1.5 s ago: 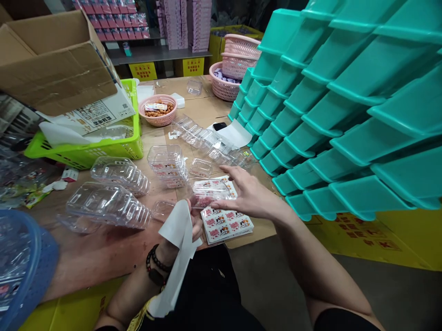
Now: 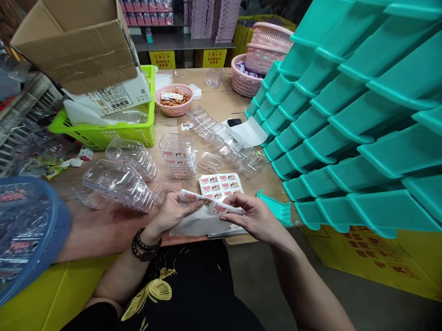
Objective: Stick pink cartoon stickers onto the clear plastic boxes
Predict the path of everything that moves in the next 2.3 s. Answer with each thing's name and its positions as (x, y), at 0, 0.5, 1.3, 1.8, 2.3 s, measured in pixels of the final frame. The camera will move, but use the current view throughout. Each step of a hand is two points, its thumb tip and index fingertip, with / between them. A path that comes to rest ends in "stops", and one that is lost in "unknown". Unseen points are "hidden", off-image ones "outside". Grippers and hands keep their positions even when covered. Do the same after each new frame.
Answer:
white sticker backing sheet: (204, 214) (206, 231) (179, 247) (208, 237) (220, 222)
clear plastic box: hidden hidden (251, 157) (251, 162) (267, 164)
left hand: (203, 203)/(201, 199) (208, 204)/(204, 207) (177, 196)/(191, 221) (237, 197)/(234, 192) (249, 180)/(249, 178)
right hand: (220, 215)/(224, 208) (211, 206)/(211, 209) (239, 168)/(266, 138) (243, 174)/(266, 145) (258, 166)/(288, 148)

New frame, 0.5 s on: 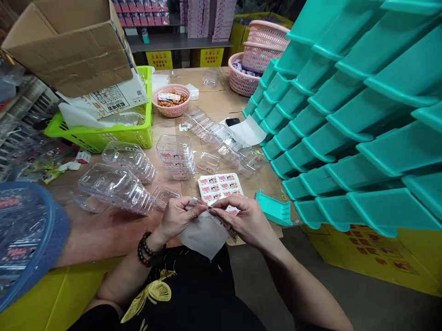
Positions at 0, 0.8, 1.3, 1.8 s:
white sticker backing sheet: (205, 233) (177, 251) (207, 239) (219, 223)
clear plastic box: hidden (249, 156) (250, 161) (266, 163)
left hand: (206, 206)/(203, 208) (174, 198)/(189, 223) (236, 197)/(233, 192) (247, 180)/(248, 177)
right hand: (209, 207)/(209, 210) (238, 168)/(264, 137) (242, 173)/(264, 144) (256, 166)/(286, 147)

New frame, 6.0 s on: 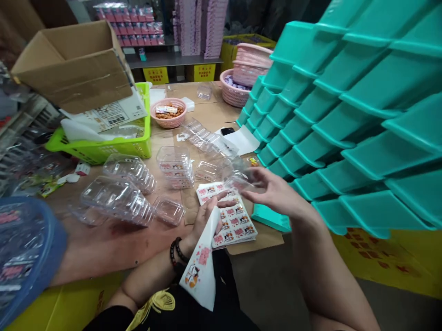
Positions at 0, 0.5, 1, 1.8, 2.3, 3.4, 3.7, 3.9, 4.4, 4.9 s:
white sticker backing sheet: hidden hidden (222, 249) (261, 214) (300, 190) (294, 197) stops
clear plastic box: (240, 177) (158, 203) hidden hidden hidden hidden hidden hidden hidden hidden
clear plastic box: hidden hidden hidden hidden hidden (237, 160) (241, 159) (247, 157) (242, 177) (236, 182)
right hand: (235, 195)/(235, 175) (152, 218)/(168, 199) (224, 233)/(231, 231) (402, 240)/outside (285, 216)/(377, 207) (243, 169)/(251, 132) (246, 171)/(256, 133) (254, 165)/(278, 122) (250, 187)/(259, 140) (267, 186)/(259, 184)

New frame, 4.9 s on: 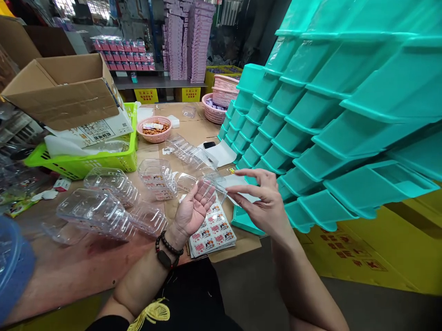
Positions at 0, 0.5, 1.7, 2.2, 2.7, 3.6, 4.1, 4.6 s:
clear plastic box: (211, 188) (206, 189) (202, 191) (202, 191) (202, 191) (202, 190) (200, 190) (204, 200)
left hand: (196, 185)/(202, 181) (193, 187)/(200, 179) (192, 189)/(197, 181) (193, 189)/(199, 182) (193, 189)/(198, 182) (193, 188)/(198, 184) (201, 190)/(198, 189) (200, 202)/(201, 199)
right hand: (232, 190)/(226, 189) (219, 195)/(212, 184) (205, 189)/(209, 180) (203, 190)/(208, 180) (203, 190)/(209, 180) (203, 190)/(207, 179) (204, 192)/(207, 181) (208, 213)/(205, 191)

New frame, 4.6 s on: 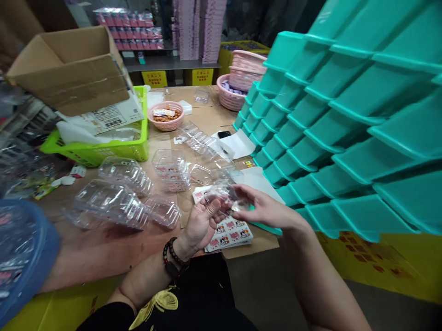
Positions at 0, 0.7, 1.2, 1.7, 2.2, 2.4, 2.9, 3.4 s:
clear plastic box: (222, 198) (159, 200) hidden hidden hidden hidden hidden hidden
stack of stickered clear boxes: (163, 211) (158, 207) (164, 202) (180, 214) (62, 141) outside outside outside
left hand: (220, 201)/(219, 196) (157, 235)/(155, 226) (162, 236)/(167, 214) (160, 254)/(169, 234) unknown
right hand: (227, 212)/(222, 188) (159, 224)/(169, 181) (165, 220)/(167, 198) (184, 230)/(183, 213) (121, 183)/(131, 157) (52, 209)/(69, 176) outside outside

